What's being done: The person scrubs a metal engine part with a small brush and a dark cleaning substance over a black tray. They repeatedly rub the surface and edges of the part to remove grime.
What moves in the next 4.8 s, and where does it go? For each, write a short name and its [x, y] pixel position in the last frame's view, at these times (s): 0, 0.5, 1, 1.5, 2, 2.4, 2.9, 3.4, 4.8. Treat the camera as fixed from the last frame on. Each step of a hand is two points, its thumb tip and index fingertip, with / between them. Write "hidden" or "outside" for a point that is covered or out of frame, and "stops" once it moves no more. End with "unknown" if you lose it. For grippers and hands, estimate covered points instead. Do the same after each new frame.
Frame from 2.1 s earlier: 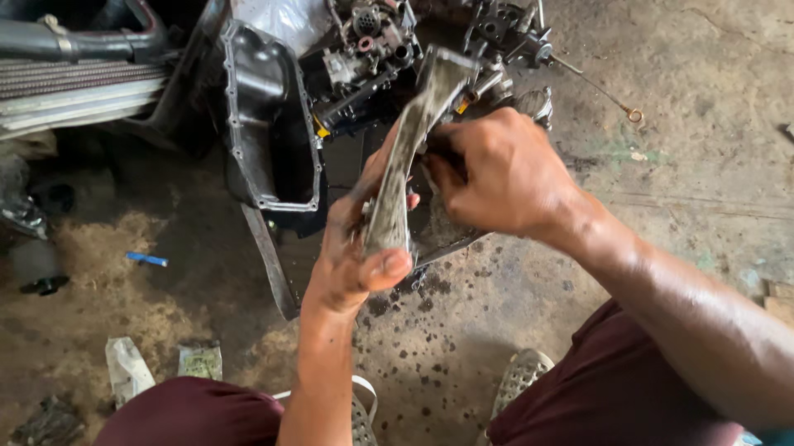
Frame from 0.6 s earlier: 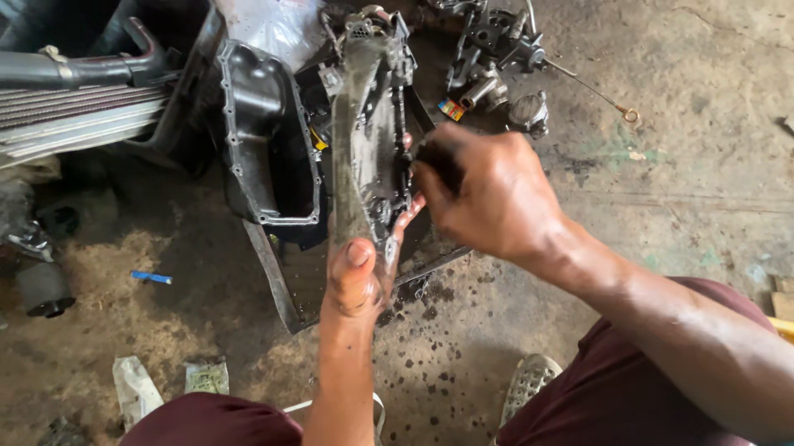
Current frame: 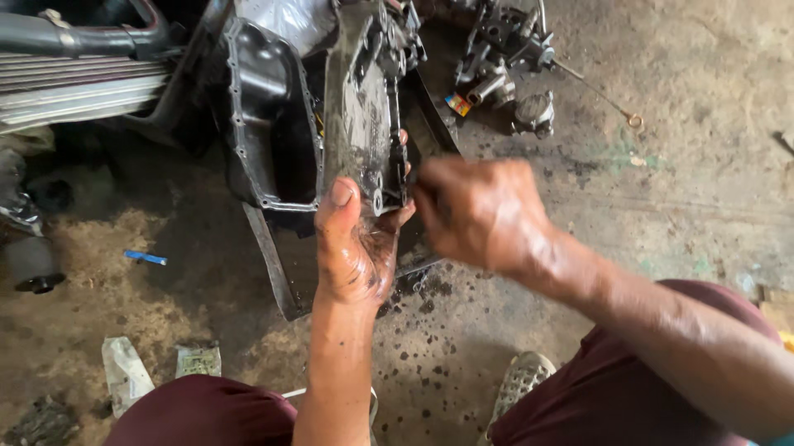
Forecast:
metal engine bracket: [368, 111] [361, 112] [366, 128] [394, 97] [345, 120] [342, 123] [360, 117] [403, 128] [409, 116]
small dark brush: [428, 192] [421, 203] [428, 210] [437, 196] [448, 178] [454, 186] [447, 181] [509, 113] [471, 161]
left hand: [344, 185]/[376, 145] [334, 169]/[369, 139] [327, 164]/[371, 139] [359, 126]/[377, 108] [253, 140]/[364, 112] [215, 165]/[369, 112] [304, 179]/[373, 143] [391, 231]/[399, 156] [391, 219]/[400, 140]
right hand: [420, 183]/[431, 196] [417, 200]/[420, 193] [422, 196]/[423, 203] [436, 167]/[442, 171] [432, 171]/[437, 163] [441, 172]/[444, 181] [431, 170]/[434, 167] [487, 110]/[486, 118] [453, 154]/[456, 146]

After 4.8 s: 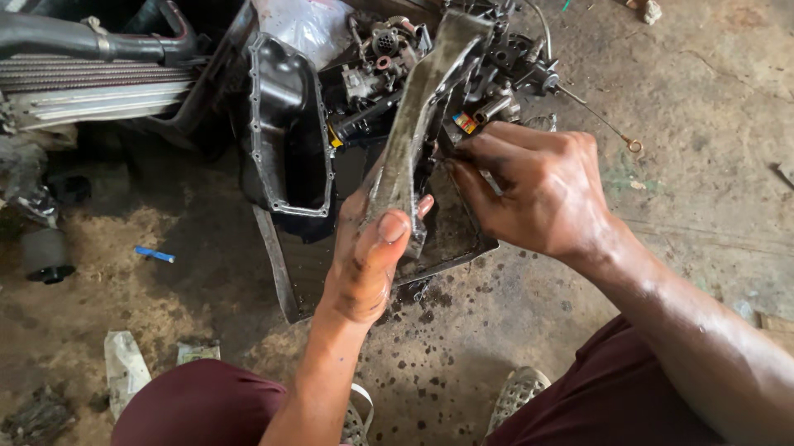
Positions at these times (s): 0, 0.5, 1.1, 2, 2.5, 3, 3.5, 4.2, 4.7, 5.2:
metal engine bracket: [419, 124] [413, 127] [416, 127] [417, 121] [404, 147] [428, 159] [400, 179] [392, 179] [391, 174] [384, 165]
small dark brush: [474, 167] [466, 166] [475, 167] [497, 148] [480, 161] [482, 167] [464, 168] [451, 167] [447, 175] [455, 173]
left hand: [400, 214]/[410, 147] [389, 215]/[412, 159] [393, 212]/[414, 164] [412, 234]/[404, 130] [479, 270]/[414, 139] [441, 288]/[401, 99] [439, 243]/[382, 142] [416, 237]/[395, 157] [417, 234]/[389, 149] [384, 176]/[389, 122]
right hand: [457, 160]/[460, 154] [450, 166]/[455, 160] [464, 156]/[465, 153] [471, 148]/[471, 151] [446, 158]/[446, 171] [453, 161]/[457, 176] [436, 154]/[451, 178] [430, 160]/[433, 160] [423, 167]/[426, 160] [436, 180]/[420, 135]

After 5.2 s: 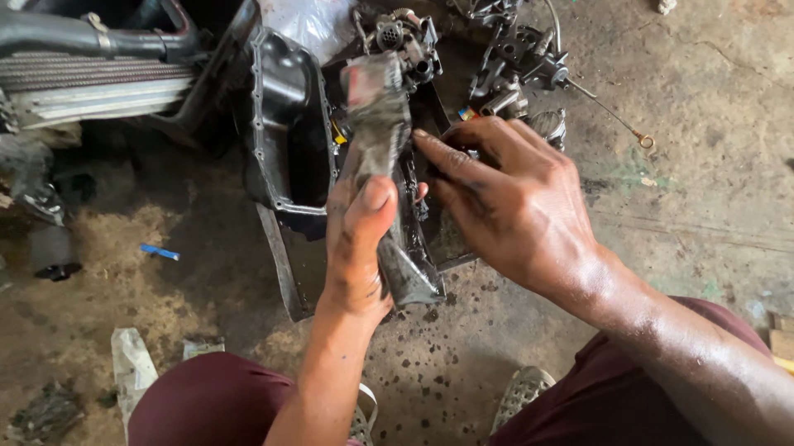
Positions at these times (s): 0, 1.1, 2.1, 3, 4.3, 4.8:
metal engine bracket: [388, 167] [358, 166] [369, 162] [403, 175] [428, 185] [426, 190]
small dark brush: [464, 176] [459, 179] [483, 190] [469, 196] [456, 212] [452, 222]
left hand: [389, 181]/[394, 121] [277, 179]/[331, 121] [277, 150]/[384, 121] [322, 153]/[393, 134] [365, 154]/[419, 151] [359, 158]/[418, 150]
right hand: [443, 183]/[427, 136] [444, 175]/[439, 184] [464, 225]/[451, 194] [458, 247]/[437, 218] [439, 259]/[416, 235] [444, 279]/[420, 248]

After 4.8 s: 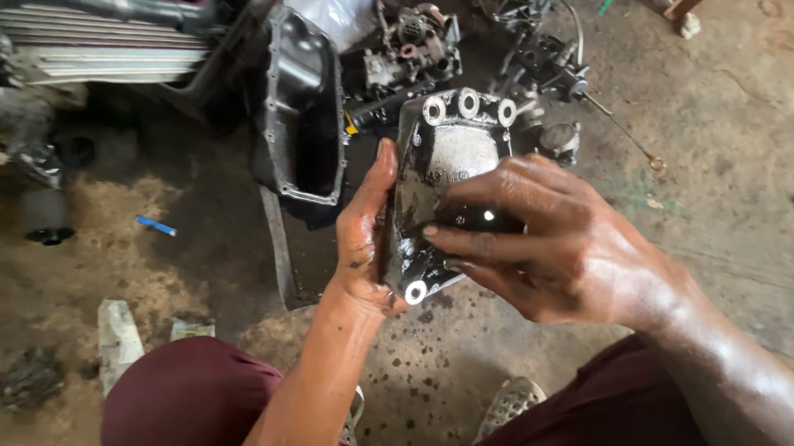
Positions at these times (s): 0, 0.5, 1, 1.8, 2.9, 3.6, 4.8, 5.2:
metal engine bracket: [449, 183] [453, 177] [428, 153] [410, 138] [440, 173] [423, 165] [405, 133] [404, 128]
small dark brush: [474, 221] [471, 201] [459, 224] [432, 218] [481, 194] [489, 177] [475, 177] [477, 186]
left hand: [382, 143]/[444, 140] [385, 142]/[439, 144] [351, 143]/[425, 123] [326, 124]/[414, 120] [370, 145]/[423, 134] [342, 146]/[415, 115] [361, 154]/[377, 134] [366, 151]/[400, 121]
right hand: [458, 278]/[438, 244] [442, 248]/[425, 223] [429, 235]/[426, 201] [411, 228]/[405, 184] [458, 221]/[448, 203] [458, 206]/[453, 182] [439, 196]/[437, 169] [444, 200]/[447, 171]

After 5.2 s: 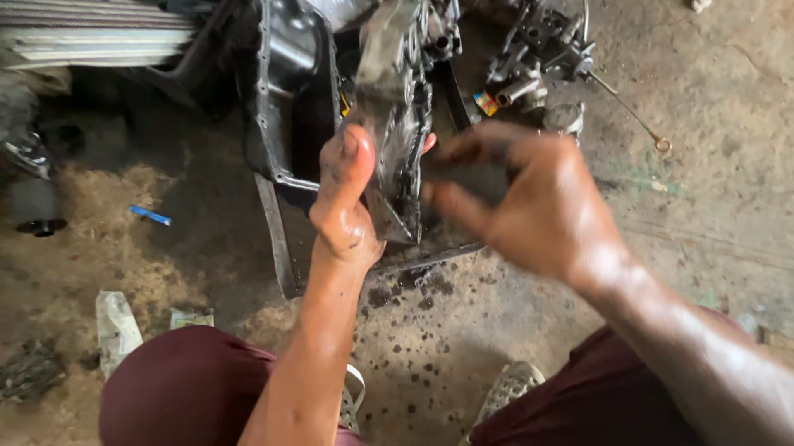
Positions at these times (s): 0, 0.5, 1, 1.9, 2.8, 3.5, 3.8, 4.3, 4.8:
metal engine bracket: [395, 118] [392, 117] [411, 117] [391, 101] [396, 103] [404, 112] [407, 108] [414, 115] [409, 122]
small dark brush: [471, 180] [471, 170] [481, 166] [469, 187] [471, 188] [481, 171] [472, 198] [471, 197] [466, 211]
left hand: [354, 143]/[390, 110] [352, 132]/[398, 115] [367, 155]/[398, 102] [364, 130]/[373, 61] [357, 135]/[374, 64] [366, 137]/[394, 77] [379, 145]/[384, 58] [370, 158]/[388, 69] [360, 135]/[403, 78]
right hand: [437, 194]/[440, 164] [443, 177]/[437, 151] [452, 176]/[459, 143] [438, 186]/[447, 166] [442, 189]/[447, 167] [454, 177]/[466, 145] [440, 206]/[450, 179] [447, 206]/[454, 187] [439, 229]/[439, 205]

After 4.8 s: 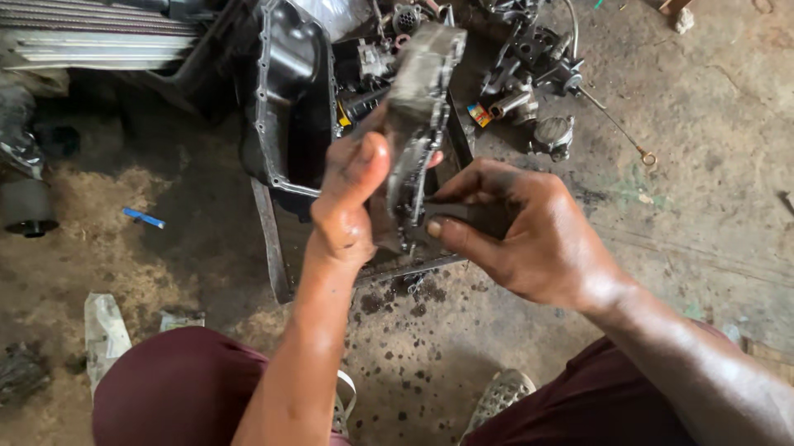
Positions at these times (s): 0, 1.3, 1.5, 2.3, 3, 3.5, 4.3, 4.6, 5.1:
metal engine bracket: [417, 134] [404, 127] [407, 130] [414, 143] [420, 150] [424, 155] [407, 167] [357, 183] [353, 201]
small dark brush: [469, 218] [463, 209] [465, 200] [467, 199] [463, 209] [469, 191] [488, 154] [469, 162] [419, 222]
left hand: [372, 144]/[411, 94] [369, 138]/[383, 76] [371, 146]/[389, 83] [371, 138]/[415, 113] [363, 132]/[398, 131] [353, 141]/[397, 130] [353, 151]/[412, 141] [348, 170]/[366, 141] [350, 196]/[355, 164]
right hand: [443, 235]/[443, 212] [432, 224]/[435, 198] [437, 213]/[441, 193] [441, 219]/[443, 199] [435, 228]/[435, 207] [437, 199]/[443, 187] [470, 165]/[475, 144] [462, 172]/[460, 160] [430, 201]/[420, 169]

